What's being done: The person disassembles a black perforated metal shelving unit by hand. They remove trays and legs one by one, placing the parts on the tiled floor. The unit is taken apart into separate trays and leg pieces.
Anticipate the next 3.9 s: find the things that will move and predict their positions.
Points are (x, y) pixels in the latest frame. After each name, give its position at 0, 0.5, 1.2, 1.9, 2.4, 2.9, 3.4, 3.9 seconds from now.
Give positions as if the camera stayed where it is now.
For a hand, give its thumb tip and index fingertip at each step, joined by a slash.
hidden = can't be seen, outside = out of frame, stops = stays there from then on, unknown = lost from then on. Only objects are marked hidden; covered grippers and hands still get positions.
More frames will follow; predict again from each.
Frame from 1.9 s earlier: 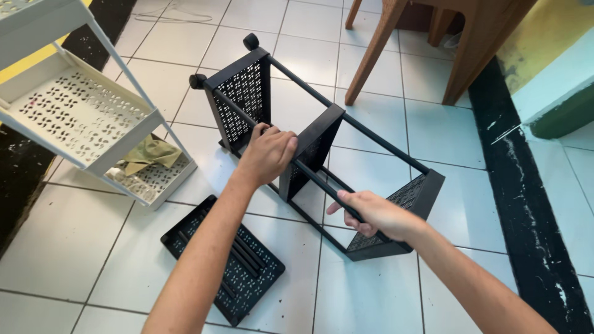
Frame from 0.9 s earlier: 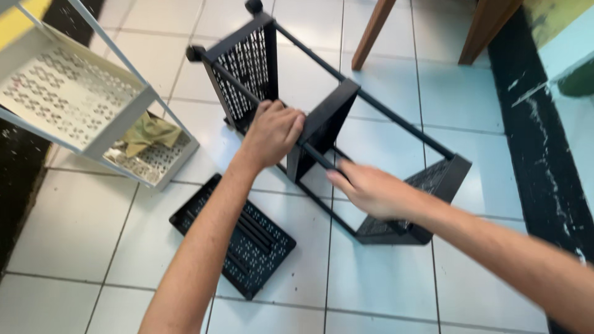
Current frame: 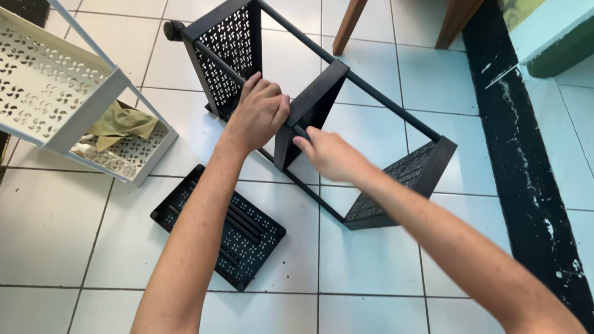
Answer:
black wheeled shelving unit: (311, 116) (307, 118) (304, 115) (312, 115) (312, 115) (316, 112) (316, 108) (333, 100)
black perforated tray: (405, 184) (405, 184) (405, 184) (405, 184) (405, 184) (413, 173) (408, 184) (381, 199)
black rod: (339, 167) (341, 176) (320, 170) (236, 216) hidden hidden hidden hidden
black rod: (393, 107) (393, 107) (393, 107) (393, 107) (393, 107) (393, 107) (393, 107) (403, 113)
black rod: (314, 197) (314, 197) (314, 197) (314, 197) (314, 197) (314, 197) (314, 197) (308, 181)
black rod: (344, 155) (344, 155) (344, 155) (344, 155) (344, 155) (344, 155) (344, 155) (361, 161)
left hand: (288, 99)/(284, 110) (287, 98)/(284, 110) (288, 96)/(284, 105) (204, 143)/(205, 112) (275, 134)/(265, 93) (307, 109)/(301, 80) (304, 117)/(302, 83) (333, 99)/(319, 54)
right hand: (295, 140)/(310, 146) (307, 131)/(294, 144) (312, 177)/(325, 170) (220, 206)/(222, 185) (365, 154)/(370, 133) (393, 188)/(401, 192) (422, 159)/(426, 133) (409, 131)/(405, 149)

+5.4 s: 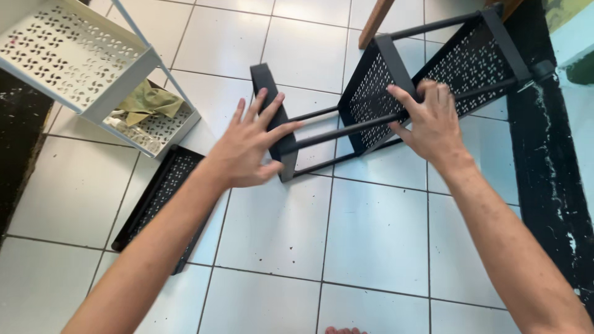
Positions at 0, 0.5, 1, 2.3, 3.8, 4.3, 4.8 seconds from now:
black wheeled shelving unit: (408, 97) (405, 91) (406, 81) (427, 87) (413, 107) (408, 107) (410, 103)
black perforated tray: (274, 121) (274, 117) (271, 116) (290, 98) (226, 124) (219, 139) (256, 213)
black rod: (345, 131) (347, 119) (349, 115) (390, 130) (359, 162) (361, 161) (352, 156)
black rod: (325, 164) (325, 164) (325, 164) (339, 162) (331, 173) stops
black rod: (314, 114) (314, 114) (314, 114) (314, 114) (332, 59) (331, 53) (331, 53)
left hand: (273, 159)/(291, 127) (299, 144)/(295, 126) (284, 148)/(277, 137) (300, 155)/(296, 158) (226, 136)/(222, 146) (208, 202)/(210, 192) (225, 259)/(232, 249)
right hand: (386, 130)/(382, 94) (304, 121)/(319, 133) (318, 125)/(329, 130) (319, 175)/(325, 167) (317, 163)/(333, 172) (320, 169)/(330, 168) (292, 254)/(287, 232)

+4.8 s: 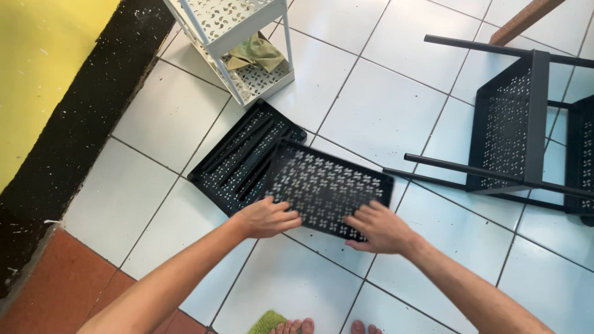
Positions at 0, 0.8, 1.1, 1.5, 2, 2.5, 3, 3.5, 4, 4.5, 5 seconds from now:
black perforated tray: (328, 190) (358, 127) (360, 129) (343, 123) (350, 122) (346, 135) (331, 142) (334, 137) (331, 136) (332, 133) (335, 132)
black perforated tray: (243, 158) (243, 158) (243, 158) (245, 149) (278, 161) stops
bunch of black rods: (243, 156) (243, 156) (253, 137) (260, 149) (289, 174) (270, 154) (281, 153) (275, 158) (244, 158) (264, 151) (268, 155)
left hand: (285, 222)/(294, 216) (258, 179)/(229, 135) (257, 177)/(235, 144) (255, 179)/(244, 159) (286, 194)/(288, 174) (261, 173)/(258, 156) (270, 173)/(264, 148) (272, 176)/(264, 156) (253, 170)/(238, 164) (271, 158)/(258, 152) (278, 157)/(248, 133)
right hand: (349, 243)/(350, 219) (337, 168)/(341, 151) (373, 186)/(360, 160) (354, 177)/(350, 171) (362, 183)/(354, 176) (361, 196)/(352, 189) (347, 201)/(341, 193) (350, 199)/(339, 189) (352, 199)/(341, 191) (349, 194)/(338, 185) (352, 199)/(348, 178)

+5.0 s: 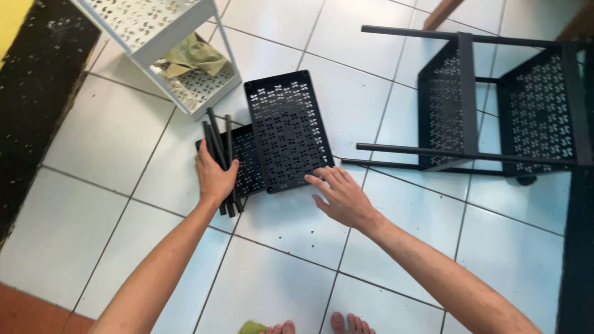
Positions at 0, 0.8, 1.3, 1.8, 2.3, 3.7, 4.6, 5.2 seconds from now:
black wheeled shelving unit: (483, 105) (475, 116) (479, 121) (482, 117) (481, 119) (475, 118) (467, 119) (487, 116)
black rod: (408, 150) (408, 150) (395, 157) (404, 159) (393, 165) (305, 154) (227, 149) (270, 148)
black rod: (381, 164) (381, 164) (381, 164) (381, 164) (381, 164) (381, 164) (381, 164) (377, 179)
left hand: (235, 164)/(199, 142) (386, 168)/(407, 145) (384, 162)/(386, 163) (406, 174)/(393, 168) (422, 175)/(408, 169) (318, 157)/(316, 142) (243, 133)/(225, 120) (369, 192)/(366, 176)
right hand: (313, 197)/(306, 176) (454, 136)/(451, 147) (436, 138)/(443, 159) (438, 140)/(446, 160) (440, 141)/(449, 162) (441, 143)/(454, 161) (435, 143)/(449, 155) (444, 139)/(453, 159)

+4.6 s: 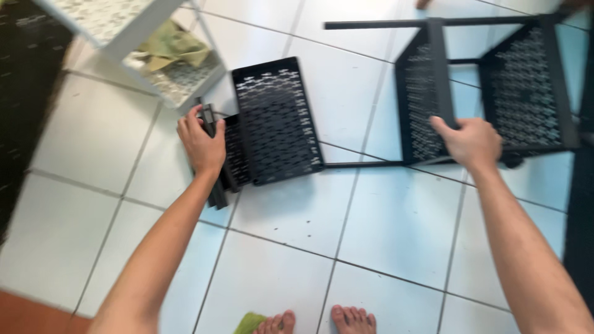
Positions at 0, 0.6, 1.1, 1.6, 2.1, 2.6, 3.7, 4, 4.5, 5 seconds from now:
black wheeled shelving unit: (469, 93) (495, 88) (515, 90) (499, 92) (508, 91) (509, 91) (482, 101) (493, 107) (483, 111) (486, 114)
black rod: (210, 139) (250, 132) stops
black rod: (365, 165) (369, 163) (373, 165) (365, 177) (361, 174) (364, 176) (352, 188) (334, 201) (251, 158) (243, 138)
black rod: (376, 24) (376, 24) (377, 22) (378, 19) (379, 17) (383, 18) (365, 47) (361, 54) (364, 70) (368, 72)
left hand: (226, 120)/(206, 107) (364, 175)/(362, 158) (387, 178)/(380, 164) (394, 170)/(377, 181) (403, 178)/(394, 169) (401, 182)/(392, 172) (400, 181)/(382, 185) (366, 185)/(360, 199) (267, 135)/(257, 120) (249, 114)/(225, 95)
right hand: (433, 121)/(448, 133) (442, 117)/(452, 138) (480, 118)/(480, 123) (487, 127)/(485, 128) (463, 130)/(466, 133) (468, 134)/(468, 141) (462, 138)/(462, 139) (470, 155)/(476, 156) (459, 170)/(471, 166) (462, 173)/(471, 157)

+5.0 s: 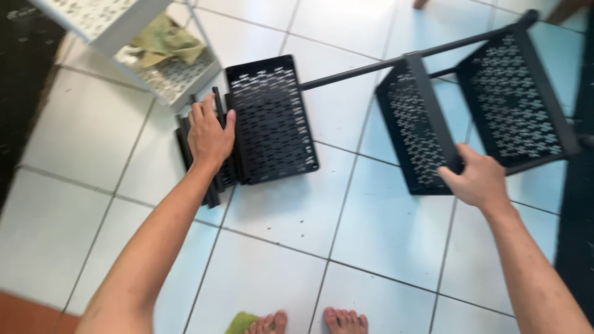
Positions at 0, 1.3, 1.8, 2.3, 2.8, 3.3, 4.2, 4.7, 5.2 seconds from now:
black wheeled shelving unit: (464, 113) (473, 124) (473, 126) (471, 120) (468, 118) (459, 120) (453, 122) stops
black rod: (353, 73) (349, 114) (351, 121) (338, 137) (329, 169) (264, 185) (205, 126) (201, 138) (197, 132)
left hand: (235, 114)/(212, 95) (373, 106)/(360, 105) (384, 101)/(371, 105) (377, 120)/(365, 103) (360, 136)/(361, 155) (285, 167)/(279, 149) (213, 116)/(198, 107) (236, 143)/(226, 144) (237, 146)/(226, 137)
right hand: (442, 170)/(451, 155) (413, 126)/(427, 119) (411, 129)/(425, 119) (409, 129)/(425, 120) (409, 132)/(426, 124) (411, 130)/(429, 125) stops

